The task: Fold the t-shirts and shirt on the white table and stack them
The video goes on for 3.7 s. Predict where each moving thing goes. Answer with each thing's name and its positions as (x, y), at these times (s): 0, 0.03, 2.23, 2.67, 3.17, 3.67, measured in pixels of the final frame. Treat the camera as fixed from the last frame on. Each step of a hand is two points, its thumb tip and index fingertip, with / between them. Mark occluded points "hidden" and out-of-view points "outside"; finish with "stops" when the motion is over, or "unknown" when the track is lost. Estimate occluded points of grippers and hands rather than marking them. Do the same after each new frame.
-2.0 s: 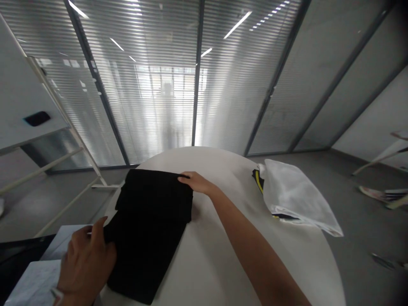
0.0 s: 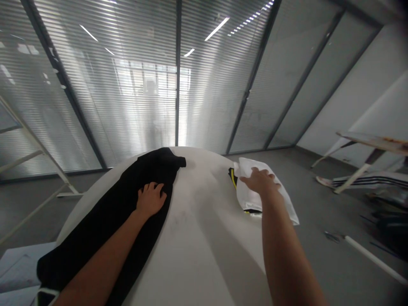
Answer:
white shirt: (265, 189) (265, 189) (117, 211) (125, 218) (121, 227) (121, 232)
left hand: (164, 193)/(164, 185) (164, 193)/(163, 186) (109, 178)/(109, 168) (118, 196)/(125, 183) (97, 216)/(111, 197) (93, 217)/(97, 218)
right hand: (240, 176)/(249, 171) (241, 178)/(252, 173) (166, 163)/(162, 170) (162, 194)/(156, 177) (148, 204)/(147, 187) (158, 190)/(156, 191)

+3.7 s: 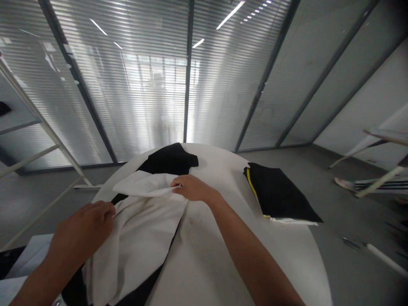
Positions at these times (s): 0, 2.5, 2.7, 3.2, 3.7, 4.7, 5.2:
white shirt: (137, 231) (153, 207) stops
plain black t-shirt: (280, 194) (280, 194) (280, 194) (293, 192) (268, 165) (197, 195) (145, 214)
left hand: (110, 216)/(114, 216) (140, 196)/(142, 194) (140, 198)/(143, 198) unknown
right hand: (173, 190)/(171, 191) (203, 176)/(199, 175) (220, 178)/(218, 176) (262, 186)/(263, 178) (280, 162)/(274, 152) (203, 181)/(199, 176) (189, 161)/(186, 158)

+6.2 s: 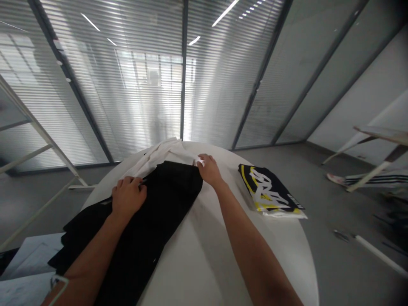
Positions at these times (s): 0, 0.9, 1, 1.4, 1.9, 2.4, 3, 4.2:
plain black t-shirt: (143, 229) (139, 216) (139, 214) (140, 210) (140, 204) (141, 205) (133, 194) (133, 194)
left hand: (142, 186)/(142, 183) (128, 175)/(126, 173) (124, 175)/(121, 173) (130, 182)/(131, 178) (128, 184)/(131, 184) (134, 185)/(135, 184) (130, 184)/(124, 183) (175, 167)/(174, 160)
right hand: (197, 163)/(195, 160) (181, 160)/(176, 158) (181, 152)/(177, 148) (176, 169)/(177, 169) (193, 149)/(196, 136) (194, 155)/(195, 140) (183, 176)/(187, 166) (235, 166)/(233, 164)

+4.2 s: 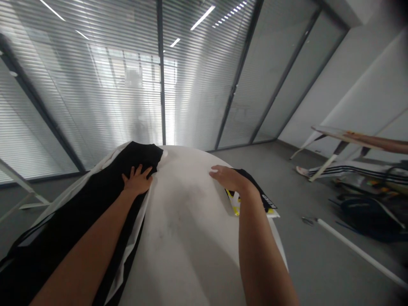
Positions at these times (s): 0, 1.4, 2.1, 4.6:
black t-shirt with yellow and white print: (256, 194) (210, 176) (160, 211) (66, 235)
left hand: (150, 176)/(150, 167) (155, 195)/(144, 170) (158, 181)/(152, 167) (105, 195)/(106, 195)
right hand: (211, 173)/(210, 169) (234, 170)/(228, 155) (178, 185)/(176, 172) (154, 135)/(154, 132)

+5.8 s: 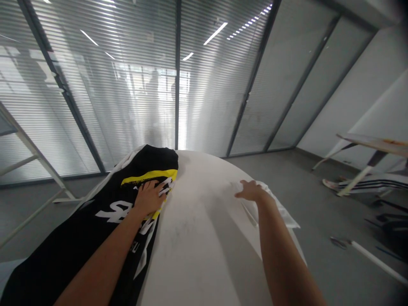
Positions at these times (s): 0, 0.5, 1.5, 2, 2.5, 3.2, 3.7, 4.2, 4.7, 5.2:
white t-shirt: (274, 207) (272, 207) (204, 207) (192, 210) (166, 197) (116, 213) (108, 221) (114, 211) (111, 222) (111, 222)
right hand: (236, 195)/(241, 183) (248, 190)/(241, 186) (207, 177)/(203, 174) (193, 180)/(194, 175) (173, 204)/(173, 178) (173, 163)/(169, 161) (147, 196)/(147, 184) (172, 146)/(172, 147) (206, 208)/(202, 197) (211, 239)/(206, 216)

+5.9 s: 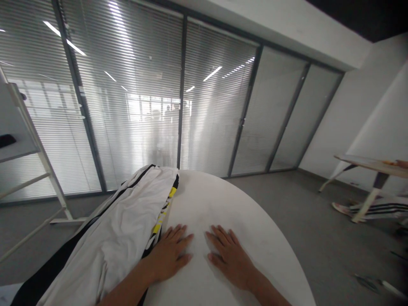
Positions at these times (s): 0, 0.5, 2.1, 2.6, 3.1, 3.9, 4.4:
white t-shirt: (116, 235) (116, 235) (116, 235) (122, 238) (164, 237) (185, 259) (189, 256)
right hand: (211, 255)/(206, 234) (211, 257)/(206, 235) (211, 257)/(207, 235) (222, 248)/(212, 245) (200, 228)/(192, 225) (209, 236)/(212, 252) (226, 225)/(223, 237)

